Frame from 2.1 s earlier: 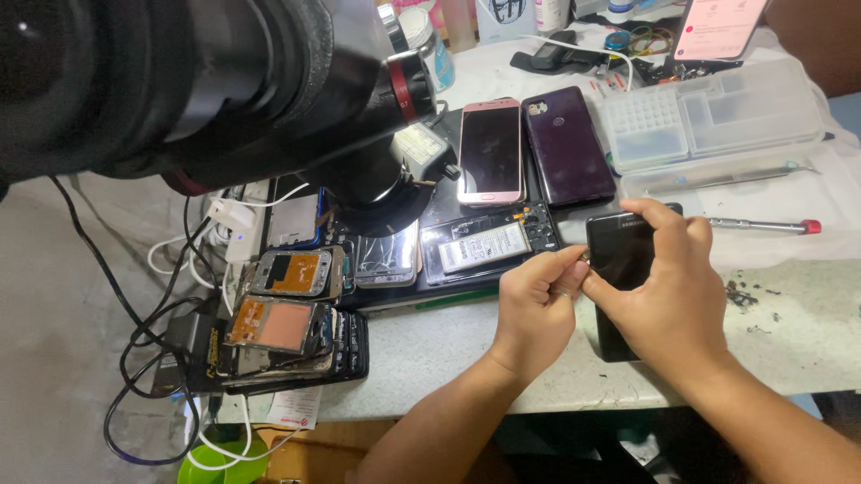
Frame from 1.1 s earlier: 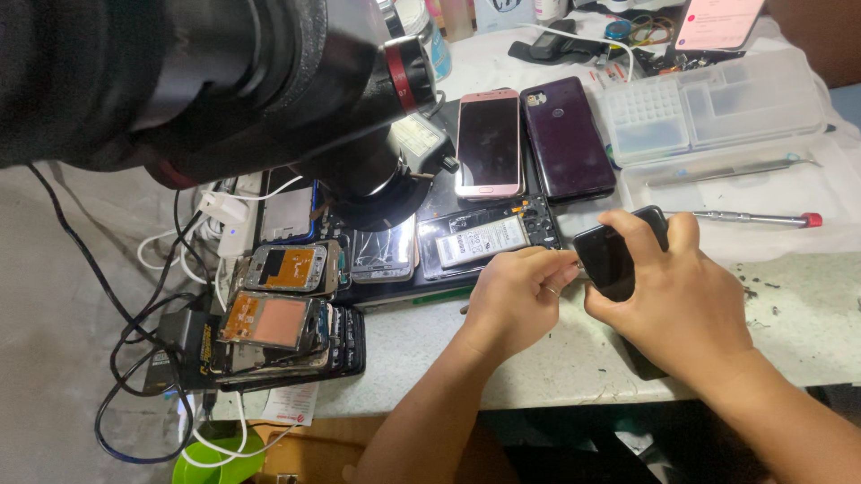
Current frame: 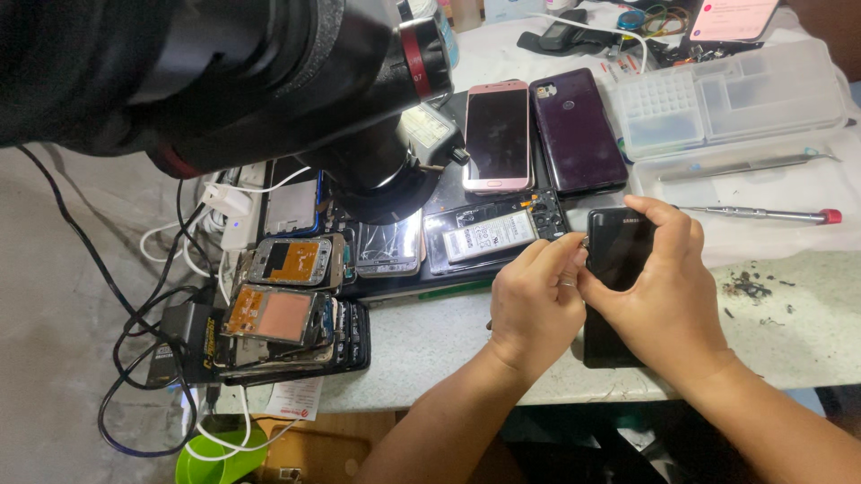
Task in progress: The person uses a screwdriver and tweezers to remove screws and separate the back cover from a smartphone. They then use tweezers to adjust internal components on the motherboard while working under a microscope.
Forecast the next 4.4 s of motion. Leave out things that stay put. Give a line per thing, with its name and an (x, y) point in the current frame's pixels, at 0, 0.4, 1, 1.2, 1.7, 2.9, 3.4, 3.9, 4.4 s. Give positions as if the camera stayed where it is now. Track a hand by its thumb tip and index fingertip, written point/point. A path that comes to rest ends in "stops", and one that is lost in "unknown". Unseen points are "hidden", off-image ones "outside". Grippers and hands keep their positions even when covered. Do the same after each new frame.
black smartphone: (626, 286) (650, 282) (656, 290) (626, 287) (570, 275) (575, 266) (593, 276) (585, 283) (610, 304)
metal craft knife with ribbed handle: (535, 289) (544, 287) (531, 281) (508, 276) (476, 269) (464, 260) (470, 249) (441, 201) (477, 186)
left hand: (581, 253)/(582, 239) (595, 253)/(598, 238) (581, 266)/(591, 249) (555, 261)/(565, 243) (520, 236)/(523, 223) (509, 240)/(516, 221) (519, 239)/(527, 227) (506, 214)/(496, 205) (514, 226)/(518, 216)
right hand: (575, 271)/(640, 197) (601, 278)/(651, 198) (609, 296)/(630, 213) (581, 290)/(605, 208) (529, 269)/(577, 188) (540, 271)/(562, 186) (550, 276)/(569, 190) (534, 257)/(551, 198) (561, 262)/(564, 221)

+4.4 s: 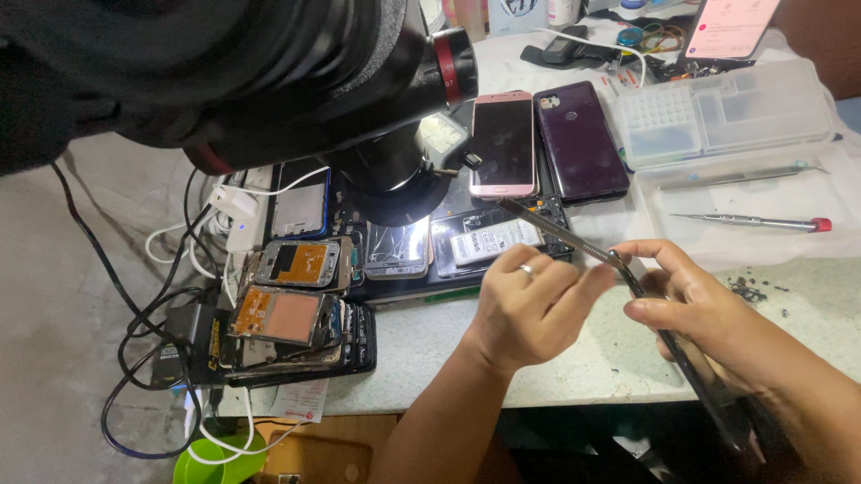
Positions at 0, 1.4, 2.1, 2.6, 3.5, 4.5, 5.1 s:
black smartphone: (683, 350) (686, 354) (667, 335) (651, 322) (695, 341) (705, 304) (678, 306)
metal craft knife with ribbed handle: (558, 233) (551, 239) (548, 241) (564, 286) (563, 270) (558, 269) (601, 308)
left hand: (600, 275)/(609, 266) (592, 266)/(603, 255) (604, 261)/(598, 241) (615, 279)/(604, 268) (610, 284)/(601, 276) (600, 282)/(594, 272) (645, 334)/(649, 318)
right hand: (629, 305)/(623, 258) (629, 312)/(619, 262) (619, 310)/(642, 242) (622, 308)/(657, 233) (645, 346)/(682, 257) (718, 274)/(750, 217) (707, 293)/(749, 270)

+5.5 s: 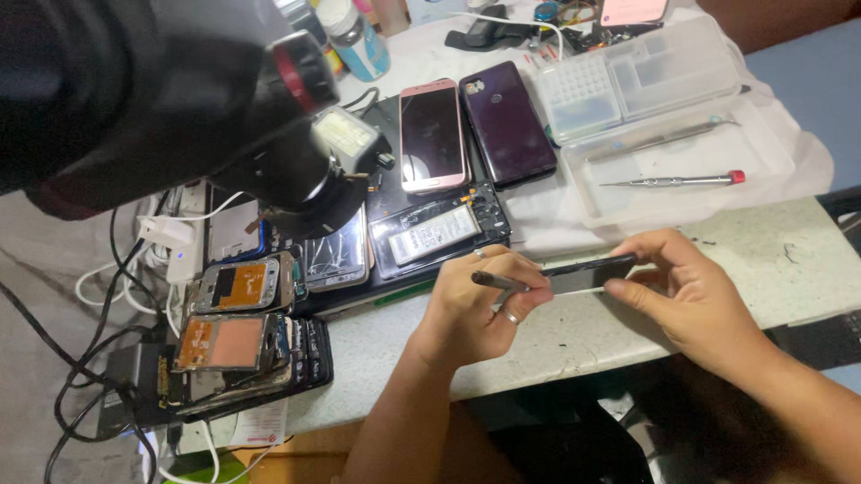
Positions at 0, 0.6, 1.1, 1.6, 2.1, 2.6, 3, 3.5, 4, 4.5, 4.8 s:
black smartphone: (562, 278) (577, 275) (582, 256) (591, 255) (600, 244) (604, 234) (603, 215) (593, 206) (579, 207) (572, 213) (570, 215)
metal craft knife with ribbed handle: (504, 284) (516, 306) (544, 285) (540, 301) (538, 264) (539, 236) (547, 222) (533, 217) (516, 211) (513, 218) (510, 218)
left hand: (541, 295)/(537, 290) (585, 298)/(568, 284) (605, 264)/(590, 258) (604, 280)/(587, 277) (600, 257)/(590, 246) (602, 235)/(596, 227) (612, 214)/(596, 205) (594, 210)/(581, 198) (579, 206)/(564, 195) (571, 212)/(562, 205) (571, 214)/(559, 203)
right hand: (620, 287)/(622, 260) (632, 285)/(616, 273) (648, 279)/(623, 257) (654, 307)/(607, 273) (664, 296)/(608, 259) (667, 277)/(614, 248) (666, 218)/(621, 231) (642, 209)/(601, 226) (627, 205)/(592, 230) (623, 211)/(589, 236) (621, 213)/(588, 242)

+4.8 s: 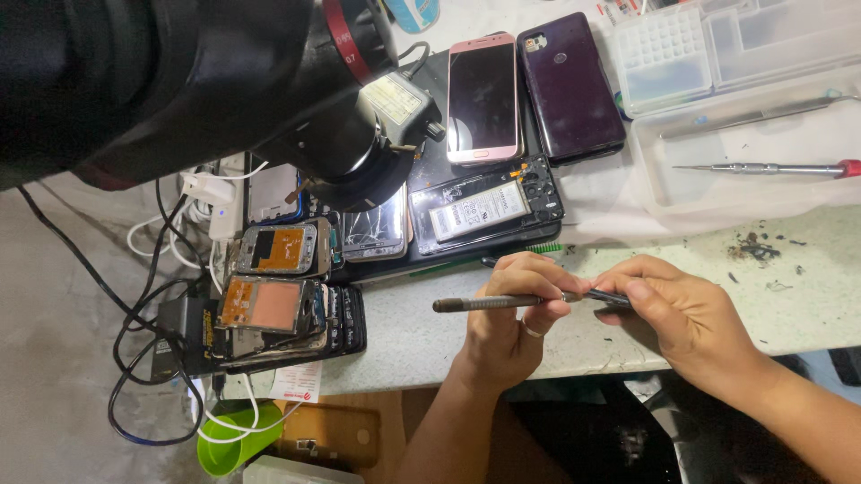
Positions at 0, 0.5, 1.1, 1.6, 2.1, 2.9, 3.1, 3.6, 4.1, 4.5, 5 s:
black smartphone: (574, 288) (573, 289) (574, 299) (575, 285) (578, 297) (579, 287) (577, 288) (575, 289) (573, 292) (576, 301) (581, 308)
metal craft knife with ribbed handle: (504, 301) (509, 294) (526, 272) (510, 297) (533, 260) (508, 300) (509, 304) (505, 310) (507, 312) (523, 293) (509, 330)
left hand: (567, 311)/(558, 291) (580, 302)/(559, 289) (583, 294)/(569, 284) (580, 299)/(565, 290) (592, 286)/(568, 271) (581, 302)/(565, 293) (582, 304)/(563, 295) (574, 312)/(555, 298) (578, 316)/(562, 301) (595, 301)/(575, 294) (578, 321)/(565, 317)

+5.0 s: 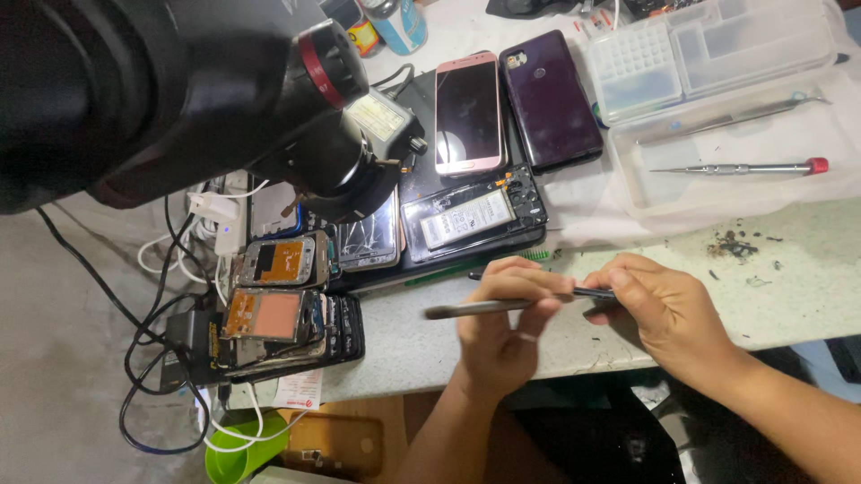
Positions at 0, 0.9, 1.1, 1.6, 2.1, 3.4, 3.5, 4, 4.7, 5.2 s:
black smartphone: (565, 289) (549, 295) (551, 296) (551, 294) (537, 283) (531, 278) (529, 273) (529, 278) (528, 274) (545, 282)
metal craft knife with ribbed handle: (495, 307) (498, 287) (498, 286) (468, 335) (463, 340) (513, 324) (515, 320) hidden hidden (462, 340)
left hand: (557, 295)/(545, 292) (549, 288)/(531, 285) (549, 291)/(536, 283) (528, 322)/(513, 309) (523, 325)/(509, 309) (545, 338)/(516, 324) (543, 335)/(514, 322) (520, 323)/(525, 312) (516, 317)/(518, 302) (506, 325)/(488, 311)
right hand: (614, 273)/(582, 295) (601, 284)/(576, 298) (603, 284)/(578, 302) (601, 284)/(577, 297) (593, 279)/(574, 295) (583, 298)/(564, 288) (580, 303)/(561, 280) (566, 321)/(558, 285) (563, 321)/(550, 288) (588, 323)/(574, 294)

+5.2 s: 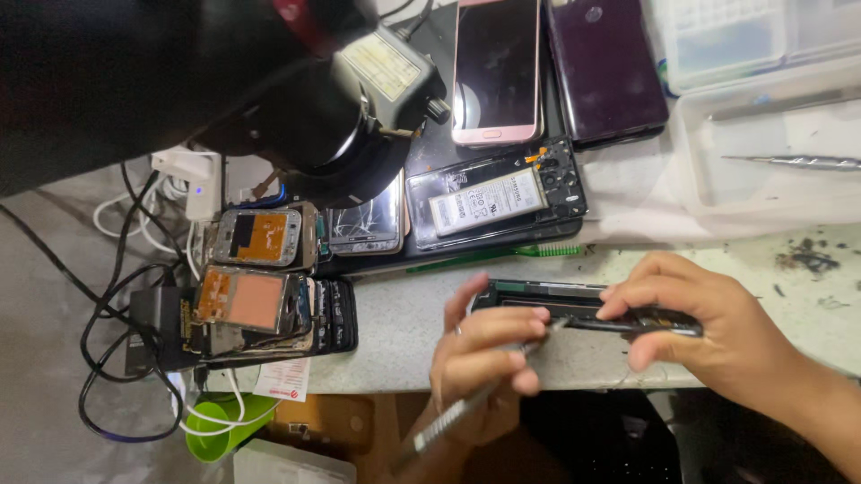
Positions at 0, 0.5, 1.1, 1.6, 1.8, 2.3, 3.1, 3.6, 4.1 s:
black smartphone: (585, 309) (615, 312) (615, 262) (610, 297) (611, 302) (608, 306) (607, 287) (618, 294) (642, 320)
metal craft knife with ribbed handle: (478, 393) (475, 334) (500, 256) (505, 376) (502, 375) (528, 403) (551, 356) (562, 330) (531, 317)
left hand: (538, 379)/(514, 354) (549, 334)/(537, 313) (572, 247)/(562, 238) (586, 352)/(560, 329) (586, 362)/(563, 342) (615, 379)/(586, 356) (619, 332)/(597, 323) (634, 319)/(602, 305) (625, 327)/(579, 297)
right hand: (633, 361)/(613, 315) (657, 308)/(635, 299) (657, 261)/(650, 268) (641, 285)/(630, 291) (642, 287)/(630, 293) (636, 301)/(618, 300) (632, 299)/(612, 289) (646, 299)/(621, 278) outside

